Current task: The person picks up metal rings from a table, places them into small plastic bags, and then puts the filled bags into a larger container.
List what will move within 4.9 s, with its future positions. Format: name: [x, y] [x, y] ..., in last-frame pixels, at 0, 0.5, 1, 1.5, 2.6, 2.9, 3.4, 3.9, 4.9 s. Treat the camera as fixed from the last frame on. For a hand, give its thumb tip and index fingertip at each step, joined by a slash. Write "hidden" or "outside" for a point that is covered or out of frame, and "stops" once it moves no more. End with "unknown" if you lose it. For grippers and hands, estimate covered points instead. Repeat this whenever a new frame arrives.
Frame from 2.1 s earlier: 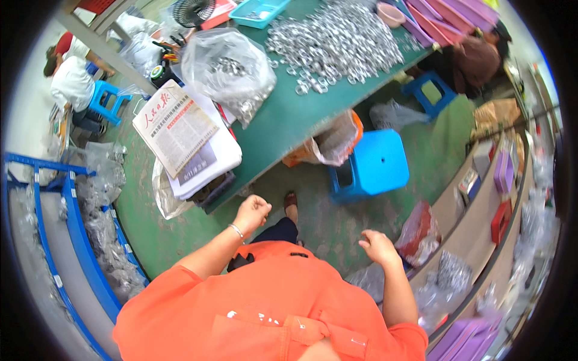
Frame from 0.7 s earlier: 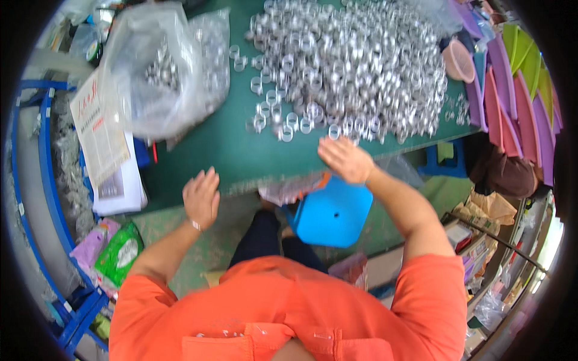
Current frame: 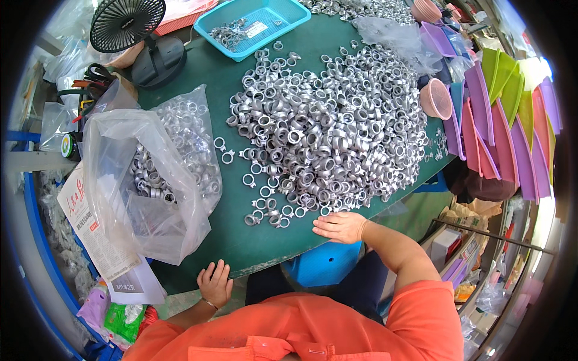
orange and white sack: hidden hidden hidden hidden hidden hidden [271, 226] [283, 218] [305, 250]
left hand: [230, 280]/[227, 267] [233, 276]/[227, 262] [270, 267]/[256, 264] [268, 231]/[259, 230] [265, 210]/[267, 208] [265, 202]/[270, 199] [247, 233]/[254, 227] [258, 221]/[254, 227] [337, 296]/[334, 290]
right hand: [331, 239]/[316, 228] [335, 232]/[319, 224] [337, 244]/[323, 244] [343, 240]/[328, 239] [344, 241]/[331, 236] [337, 241]/[326, 237] [339, 226]/[338, 226] [346, 212]/[348, 217] [331, 245]/[327, 243]

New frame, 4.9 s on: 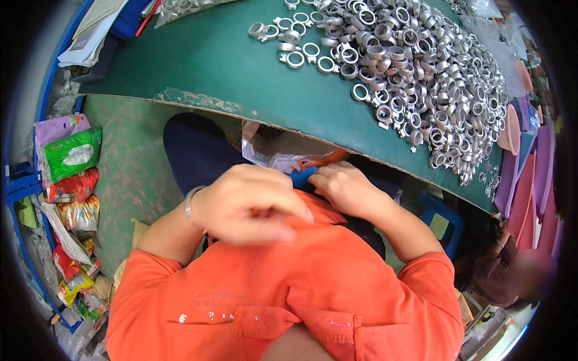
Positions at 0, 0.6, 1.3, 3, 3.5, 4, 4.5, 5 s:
silver metal ring: [326, 64] [326, 64] [326, 64] [326, 64] [326, 64] [336, 111] [319, 129] [321, 134]
left hand: [285, 244]/[288, 225] outside outside [256, 27]/outside [300, 103]/[306, 62] [297, 100]/[289, 80] [313, 143]/[314, 139] [303, 141]/[305, 134]
right hand: [322, 188]/[317, 182] [364, 189]/[360, 203] [418, 211]/[414, 224] unknown

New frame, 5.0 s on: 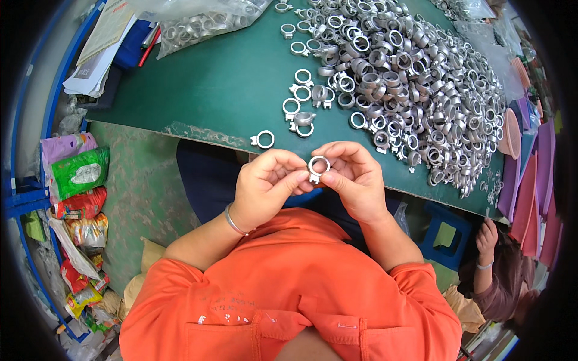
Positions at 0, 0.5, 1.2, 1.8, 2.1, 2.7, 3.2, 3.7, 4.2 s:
silver metal ring: [265, 139] [265, 139] [265, 139] [265, 139] [262, 139] [291, 139] [296, 139] [304, 141] [304, 141]
small fan-shaped metal piece: hidden [480, 197] [480, 197] [480, 197] [480, 197] [480, 197] [483, 196] [492, 200] [499, 200]
left hand: [303, 173]/[304, 166] [299, 185]/[300, 169] [273, 181]/[276, 177] [258, 150]/[252, 124] [251, 149]/[243, 125] [262, 149]/[259, 125] [259, 143]/[260, 126] stops
right hand: [327, 174]/[327, 151] [316, 188]/[330, 160] [298, 189]/[301, 178] [496, 300]/[496, 302] [495, 303]/[489, 302] [325, 165]/[325, 149] [472, 202]/[474, 203] [474, 201]/[476, 203] [480, 211]/[482, 207]

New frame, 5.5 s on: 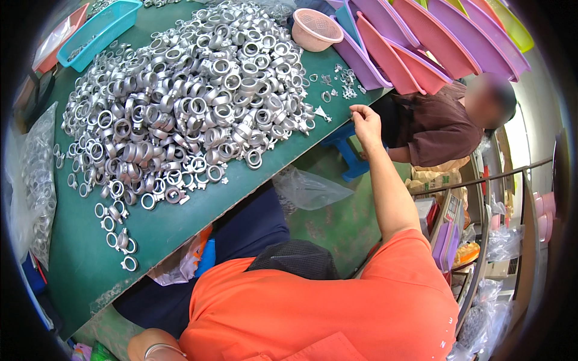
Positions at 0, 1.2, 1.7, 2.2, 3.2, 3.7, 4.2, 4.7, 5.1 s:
small fan-shaped metal piece: [322, 114] [326, 115] [328, 117] [330, 116] [326, 117] [325, 114] [325, 114] [334, 113] [335, 113]
right hand: [353, 112]/[350, 109] [333, 121]/[336, 118] [332, 122]/[335, 120] [337, 119]/[338, 118] [342, 118]/[341, 115] [341, 120]/[341, 117] [334, 119]/[336, 116] [339, 120]/[341, 118] [340, 121]/[342, 117]

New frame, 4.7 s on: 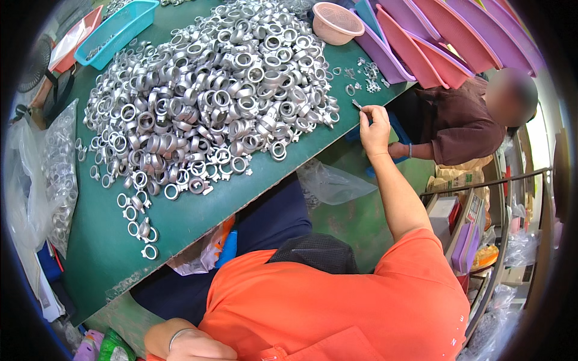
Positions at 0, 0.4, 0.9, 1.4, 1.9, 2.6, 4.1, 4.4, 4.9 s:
small fan-shaped metal piece: [357, 105] [354, 106] [359, 102] [383, 103] [386, 109] hidden hidden hidden hidden
right hand: [362, 114]/[365, 112] [363, 114]/[365, 111] [363, 109]/[364, 109] [384, 110]/[382, 108] [389, 116]/[389, 113] [414, 114]/[405, 104] [196, 202]/[196, 198] [199, 192]/[200, 187] [184, 202]/[182, 198]

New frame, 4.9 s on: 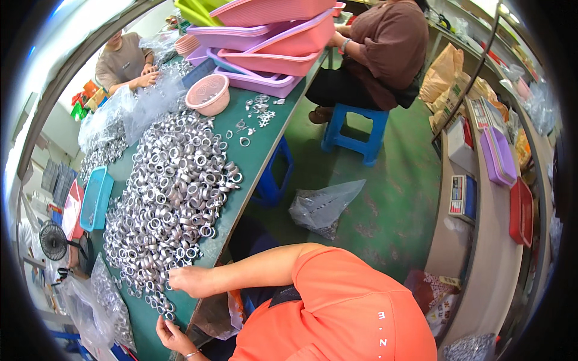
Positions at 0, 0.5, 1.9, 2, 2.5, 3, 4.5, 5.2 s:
small metal bar: hidden [185, 316] [174, 330] [172, 330] [175, 331] hidden [149, 338] [149, 338]
silver metal ring: [168, 287] [168, 287] [168, 287] [168, 287] [168, 287] [176, 291] [179, 320] [175, 329]
left hand: [165, 322]/[160, 317] [188, 318]/[185, 316] [187, 330]/[182, 327] [187, 330]/[182, 328] [187, 331]/[183, 332] [160, 337]/[152, 335] [196, 331]/[191, 329] [175, 337]/[174, 330]
right hand: [183, 289]/[180, 288] [185, 312]/[182, 310] [187, 321]/[183, 321] [188, 321]/[183, 321] [193, 322]/[185, 321] [186, 293]/[183, 293] [189, 316]/[171, 306] [179, 322]/[178, 322]

